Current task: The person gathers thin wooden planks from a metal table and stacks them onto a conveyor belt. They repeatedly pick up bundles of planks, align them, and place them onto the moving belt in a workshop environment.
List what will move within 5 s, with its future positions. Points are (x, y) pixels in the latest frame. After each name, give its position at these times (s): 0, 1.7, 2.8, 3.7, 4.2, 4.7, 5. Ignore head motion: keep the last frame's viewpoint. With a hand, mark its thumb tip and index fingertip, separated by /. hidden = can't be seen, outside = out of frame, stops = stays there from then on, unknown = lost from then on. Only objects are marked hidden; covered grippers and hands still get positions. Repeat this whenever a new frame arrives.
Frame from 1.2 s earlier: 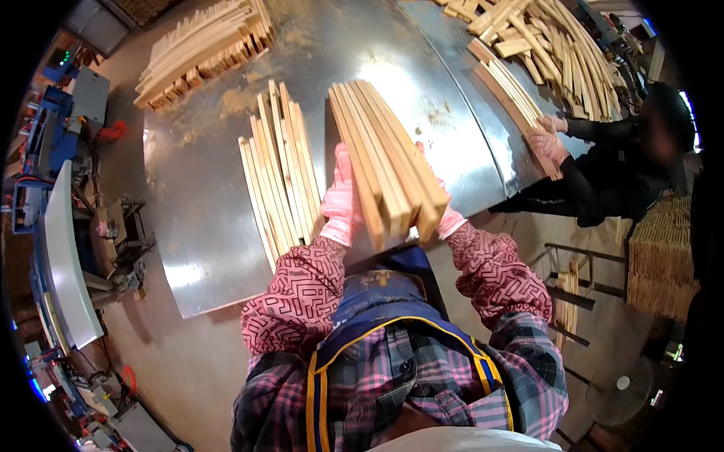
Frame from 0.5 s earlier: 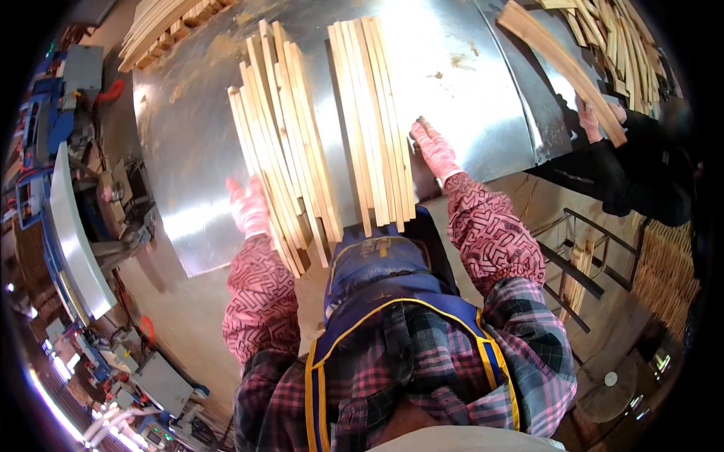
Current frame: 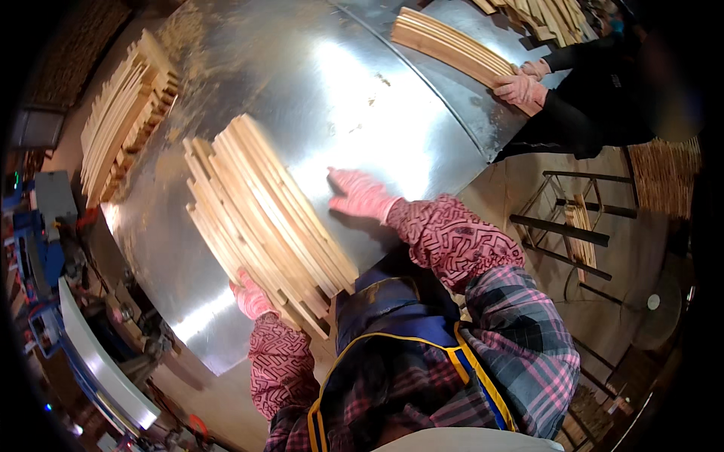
bundle of pale wooden planks: (285, 203) (287, 214) (212, 270) (145, 404) (127, 408) (115, 377) (118, 369)
bundle of uneven thin wooden planks: (240, 235) (232, 251) (218, 268) (169, 420) (138, 430) (116, 385) (123, 355)
left hand: (240, 271)/(234, 279) (235, 269)/(227, 282) (238, 272)/(231, 274) (213, 392)/(206, 385) (165, 402)/(160, 393) (109, 364)/(111, 361) (140, 396)/(129, 385)
right hand: (333, 198)/(338, 163) (350, 185)/(355, 183) (323, 188)/(328, 184) (162, 271)/(170, 273) (125, 320)/(132, 316) (102, 340)/(105, 328) (102, 348)/(109, 332)

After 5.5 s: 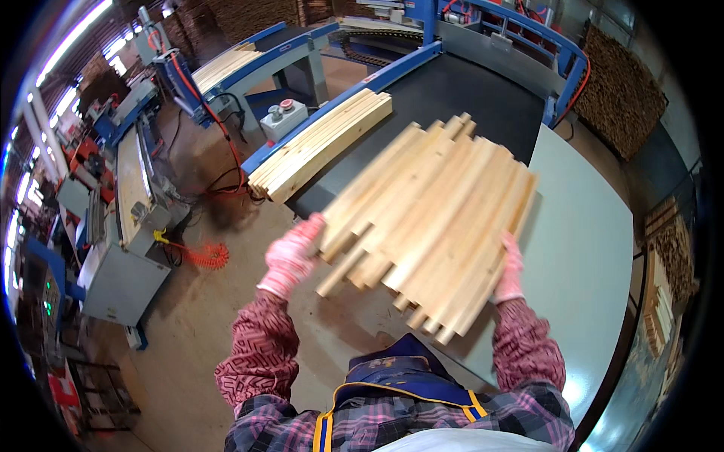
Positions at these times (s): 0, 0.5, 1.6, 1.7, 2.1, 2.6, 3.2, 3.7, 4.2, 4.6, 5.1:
bundle of pale wooden planks: (443, 232) (395, 185) outside outside hidden hidden hidden hidden hidden hidden hidden
bundle of uneven thin wooden planks: (379, 198) (352, 158) hidden hidden hidden hidden hidden hidden hidden hidden hidden
left hand: (319, 255)/(317, 219) (274, 218)/(277, 184) (478, 430)/(485, 419) (476, 425)/(482, 423) (517, 445)/(518, 437) outside/(572, 450) outside/(593, 450) (600, 445)/(606, 437) outside/(602, 446) unknown
right hand: (508, 239)/(499, 231) (444, 204)/(464, 210) outside outside outside outside outside unknown

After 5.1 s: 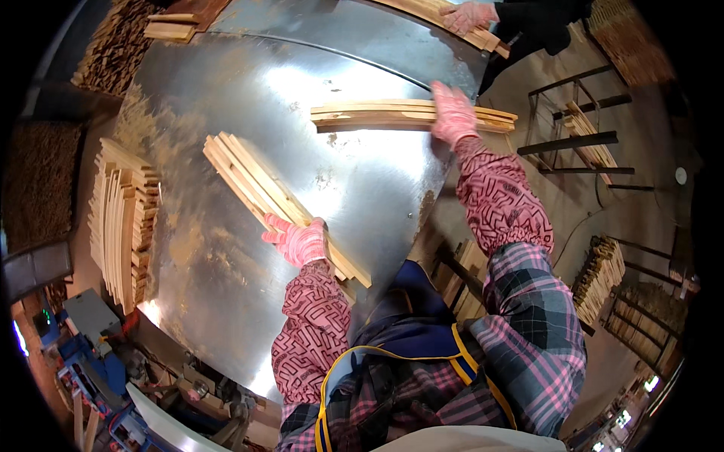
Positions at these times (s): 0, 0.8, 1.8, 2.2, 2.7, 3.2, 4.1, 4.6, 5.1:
narrow bundle of pale wooden planks: (277, 206) (243, 339) (277, 300) (266, 298) (263, 314) (213, 281) (204, 262) (218, 338) (252, 439)
small bundle of long wooden planks: (409, 114) (466, 271) (548, 331) (548, 328) (536, 313) hidden hidden hidden hidden
small bundle of tan wooden planks: hidden hidden (259, 49) (259, 49) (259, 49) (259, 49) (238, 55) (227, 231) (200, 384)
left hand: (321, 222)/(267, 217) (228, 348)/(258, 312) (294, 314)/(255, 299) (282, 309)/(252, 297) (285, 323)/(244, 316) (244, 283)/(207, 277) (244, 285)/(208, 285) (244, 325)/(219, 314) (277, 425)/(264, 434)
right hand: (440, 119)/(436, 91) (458, 288)/(468, 256) (551, 312)/(552, 300) (541, 303)/(545, 291) (554, 274)/(568, 266) (456, 222)/(478, 193) (295, 80)/(308, 50) (253, 223)/(259, 216) (212, 365)/(213, 358)

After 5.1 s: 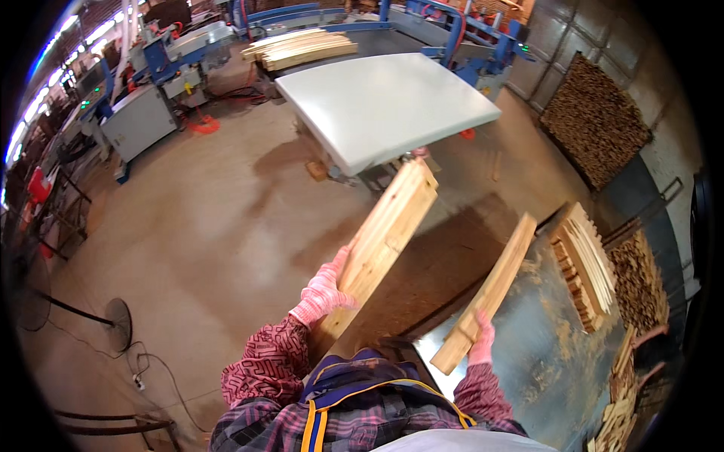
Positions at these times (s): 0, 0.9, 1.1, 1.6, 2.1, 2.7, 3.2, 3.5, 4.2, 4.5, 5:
narrow bundle of pale wooden planks: (373, 251) (334, 88) (329, 91) (305, 53) (309, 50) (303, 44) (303, 44) (303, 44) (303, 44) (303, 44) hidden
small bundle of tan wooden planks: (492, 292) (353, 87) (350, 96) (321, 55) (321, 52) (313, 49) (313, 49) (313, 49) (313, 49) (313, 49) hidden
slim bunch of wooden planks: hidden hidden hidden hidden hidden (346, 82) (350, 83) (348, 82) (347, 81) (340, 77) (305, 86)
left hand: (356, 305)/(344, 247) (321, 113)/(320, 91) (275, 137)/(287, 108) (259, 84)/(260, 67) (246, 70)/(250, 61) (253, 42)/(252, 37) (294, 27)/(297, 18) (296, 43)/(303, 37) (276, 30)/(277, 23) (278, 37)/(279, 28) (283, 75)/(295, 66)
right hand: (481, 313)/(475, 308) (355, 109)/(369, 119) (348, 111)/(365, 125) (317, 66)/(336, 76) (328, 62)/(347, 70) (325, 88)/(342, 95) (326, 91)/(339, 97) (326, 89)/(337, 97) (323, 88)/(336, 96) (320, 83)/(333, 91) (291, 84)/(300, 101)

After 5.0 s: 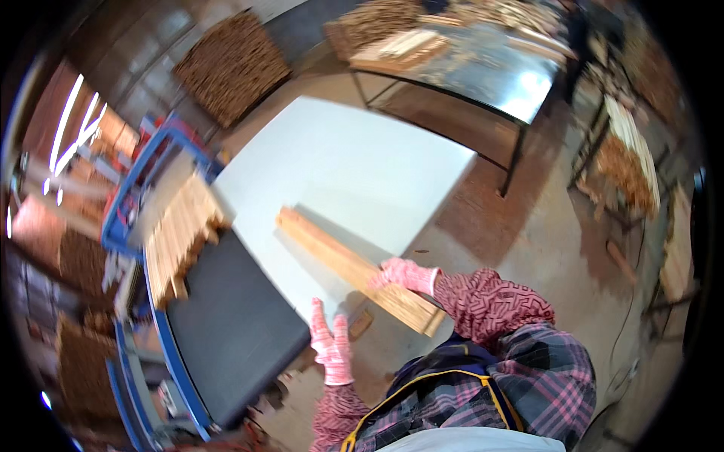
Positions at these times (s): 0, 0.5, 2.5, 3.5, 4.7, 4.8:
slim bunch of wooden planks: (356, 271) (427, 188) (482, 101) (485, 81) (489, 80) (490, 77)
left hand: (341, 319)/(316, 302) (455, 222)/(436, 205) (493, 103)/(493, 106) (492, 82)/(490, 86) (505, 81)/(489, 87) (505, 79)/(489, 84)
right hand: (367, 288)/(379, 278) (444, 271)/(457, 229) (525, 98)/(525, 101) (532, 70)/(535, 71) (546, 72)/(550, 74) (538, 68)/(541, 71)

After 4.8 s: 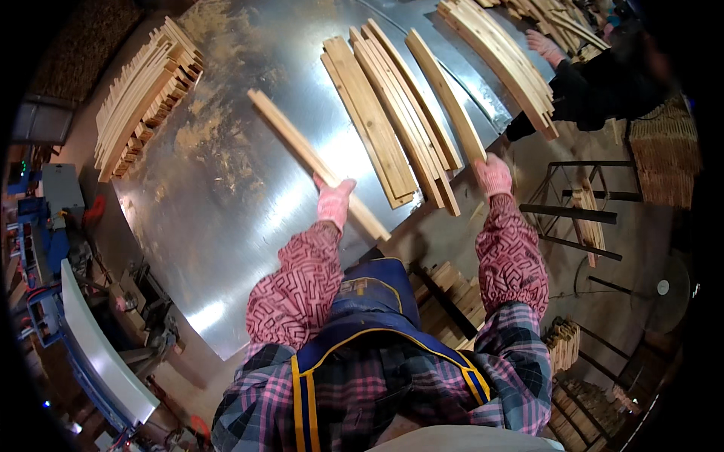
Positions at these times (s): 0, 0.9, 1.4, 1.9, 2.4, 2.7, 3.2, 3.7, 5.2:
slim bunch of wooden planks: (317, 165) (316, 203) (241, 284) (253, 270) (236, 293) (230, 294) (222, 300) (244, 270) (235, 273)
single wooden plank: (448, 97) (336, 170) (212, 287) (220, 284) (193, 314) (193, 314) (193, 314) hidden hidden
bundle of mixed wooden planks: (388, 115) (341, 183) (252, 265) (263, 257) (247, 279) (236, 280) (227, 288) (258, 259) (248, 267)
few thin wooden planks: hidden hidden hidden hidden hidden hidden hidden (279, 225) (278, 255)
left hand: (349, 185)/(311, 177) (342, 232)/(342, 227) (267, 302)/(269, 295) (285, 298)/(252, 280) (263, 301)/(249, 284) (256, 319)/(240, 287) (256, 318)/(249, 288) (277, 299)/(255, 274) (308, 304)/(283, 270)
right hand: (477, 161)/(485, 164) (395, 208)/(401, 196) (308, 274)/(316, 259) (318, 269)/(328, 251) (273, 292)/(287, 268) (249, 300)/(263, 283) (240, 312)/(248, 286) (296, 276)/(304, 240) (284, 272)/(300, 259)

